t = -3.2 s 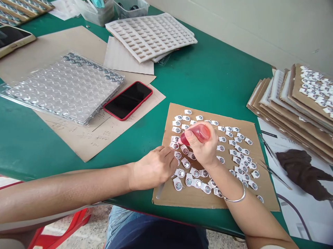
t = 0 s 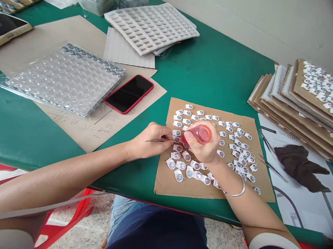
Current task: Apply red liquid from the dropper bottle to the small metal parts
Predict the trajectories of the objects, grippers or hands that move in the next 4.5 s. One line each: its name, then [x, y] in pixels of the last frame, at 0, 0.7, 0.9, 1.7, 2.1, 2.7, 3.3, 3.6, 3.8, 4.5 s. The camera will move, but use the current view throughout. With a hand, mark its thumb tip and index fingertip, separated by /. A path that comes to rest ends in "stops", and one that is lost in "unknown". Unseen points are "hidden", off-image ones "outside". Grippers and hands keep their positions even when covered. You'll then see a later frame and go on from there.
red dropper bottle: [197, 136] [197, 132] [197, 133] [216, 121] [264, 103] [234, 127] [217, 130] [214, 130] stops
metal tweezers: [159, 140] [159, 138] [158, 137] [158, 138] [163, 139] [176, 152] [179, 164] stops
left hand: [170, 142]/[171, 146] [170, 140]/[171, 144] [170, 140]/[171, 144] [170, 140]/[171, 142] [177, 139]/[178, 140] [189, 145]/[186, 149] [187, 148]/[185, 152] stops
right hand: [184, 134]/[192, 128] [185, 131]/[193, 126] [185, 132]/[192, 127] [224, 110]/[214, 115] [287, 91]/[247, 101] [231, 124]/[225, 120] [207, 129]/[212, 125] [203, 129]/[209, 126] stops

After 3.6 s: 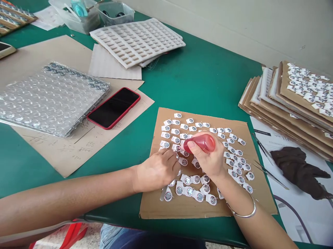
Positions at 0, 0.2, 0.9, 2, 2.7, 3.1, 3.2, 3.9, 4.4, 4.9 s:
red dropper bottle: [199, 143] [198, 144] [198, 145] [201, 150] [200, 152] [232, 143] [228, 151] [205, 161] stops
metal tweezers: [166, 185] [166, 185] [166, 185] [166, 184] [164, 171] [164, 155] [166, 151] [163, 146] stops
left hand: [176, 164]/[173, 168] [176, 164]/[173, 168] [176, 164]/[173, 166] [175, 164]/[172, 167] [175, 159]/[172, 165] [171, 153]/[172, 159] [170, 151]/[171, 158] [169, 149]/[173, 154] stops
right hand: [189, 143]/[194, 140] [188, 143]/[193, 141] [188, 143]/[193, 140] [189, 148]/[196, 144] [187, 152]/[195, 146] [224, 140]/[219, 138] [221, 148]/[221, 140] [195, 160]/[203, 152] [194, 160]/[202, 152] [192, 162]/[200, 153]

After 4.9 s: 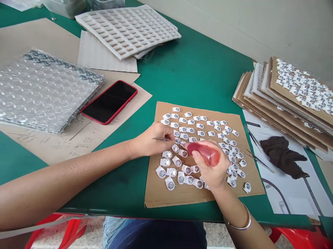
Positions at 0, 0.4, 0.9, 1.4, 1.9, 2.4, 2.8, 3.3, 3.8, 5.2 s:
red dropper bottle: [203, 152] [203, 152] [203, 153] [203, 152] [203, 152] [201, 152] [200, 152] [202, 152] [259, 144] [317, 160]
metal tweezers: [164, 139] [163, 139] [164, 138] [163, 138] [163, 137] [163, 136] [163, 136] [162, 136] [149, 109] [142, 142]
left hand: [169, 142]/[173, 147] [169, 142]/[174, 146] [169, 143]/[173, 147] [169, 142]/[173, 147] [171, 142]/[173, 146] [171, 142]/[173, 145] [172, 142]/[174, 145] [172, 142]/[173, 144] [171, 116]/[167, 114] [170, 142]/[162, 139]
right hand: [193, 152]/[200, 144] [194, 151]/[200, 143] [194, 152]/[200, 144] [194, 151]/[200, 144] [194, 151]/[199, 144] [192, 150]/[197, 143] [192, 151]/[197, 143] [195, 151]/[200, 143] [284, 141]/[257, 139] outside/[313, 155]

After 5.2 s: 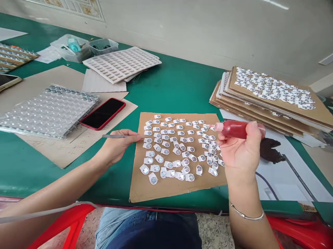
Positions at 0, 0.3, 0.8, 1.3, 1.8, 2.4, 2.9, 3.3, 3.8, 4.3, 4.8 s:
red dropper bottle: [238, 129] [193, 115] [161, 117] [156, 121] [153, 128] [151, 132] [151, 132] [151, 132] stops
metal tweezers: [121, 136] [122, 136] [128, 154] [130, 160] [133, 171] [133, 174] [133, 173] [133, 173] [133, 173] [133, 172] [133, 169]
left hand: [144, 136]/[139, 135] [143, 137]/[139, 136] [140, 148]/[144, 147] [139, 150]/[143, 153] [142, 155]/[142, 158] [142, 155]/[141, 159] [142, 155]/[142, 159] [142, 155]/[141, 159] stops
right hand: [255, 122]/[235, 127] [198, 105]/[187, 113] [156, 113]/[158, 116] [152, 118]/[152, 120] [146, 129]/[148, 127] [143, 135]/[146, 130] [143, 135]/[145, 129] [144, 135]/[146, 130] [144, 134]/[147, 129] [144, 132]/[148, 129] [145, 136]/[148, 130]

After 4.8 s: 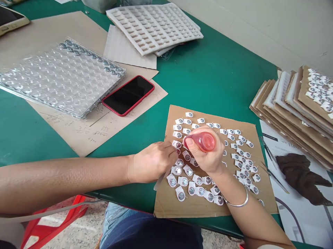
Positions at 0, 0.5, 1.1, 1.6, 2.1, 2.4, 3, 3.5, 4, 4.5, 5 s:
red dropper bottle: [200, 142] [201, 143] [201, 144] [200, 145] [200, 145] [200, 145] [199, 145] [198, 146] [214, 136] [290, 114] [239, 109]
metal tweezers: [161, 176] [162, 175] [163, 158] [162, 150] [162, 148] [161, 147] [161, 143] [161, 142] [160, 141] [158, 130] [161, 149]
left hand: [171, 160]/[168, 165] [171, 160]/[167, 166] [174, 153]/[172, 161] [170, 150]/[173, 155] [169, 149]/[173, 154] [170, 148]/[173, 153] [170, 147]/[175, 151] [171, 147]/[174, 151] [170, 146]/[173, 150] [177, 138]/[176, 138] [175, 144]/[177, 148]
right hand: [186, 142]/[193, 136] [187, 142]/[193, 138] [187, 143]/[193, 139] [186, 144]/[192, 139] [187, 144]/[193, 139] [186, 145]/[192, 140] [186, 144]/[191, 139] [186, 143]/[192, 138] [211, 130]/[207, 131] [329, 98]/[278, 108] [240, 95]/[228, 107]

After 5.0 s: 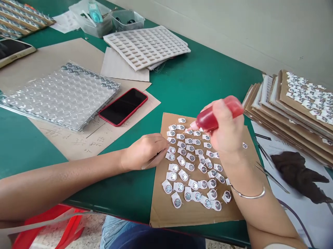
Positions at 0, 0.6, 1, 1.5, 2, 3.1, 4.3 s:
red dropper bottle: [217, 114] [197, 117] [187, 124] [183, 128] [184, 127] [185, 127] [190, 135]
metal tweezers: [155, 156] [157, 164] [158, 171] stops
left hand: [168, 150]/[170, 154] [166, 153]/[168, 157] [167, 155]/[166, 158] stops
right hand: [216, 102]/[209, 113] [191, 111]/[191, 115] [177, 122]/[182, 123] [172, 128]/[178, 126] [173, 126]/[180, 126] [175, 127]/[181, 126] [179, 135]/[184, 130]

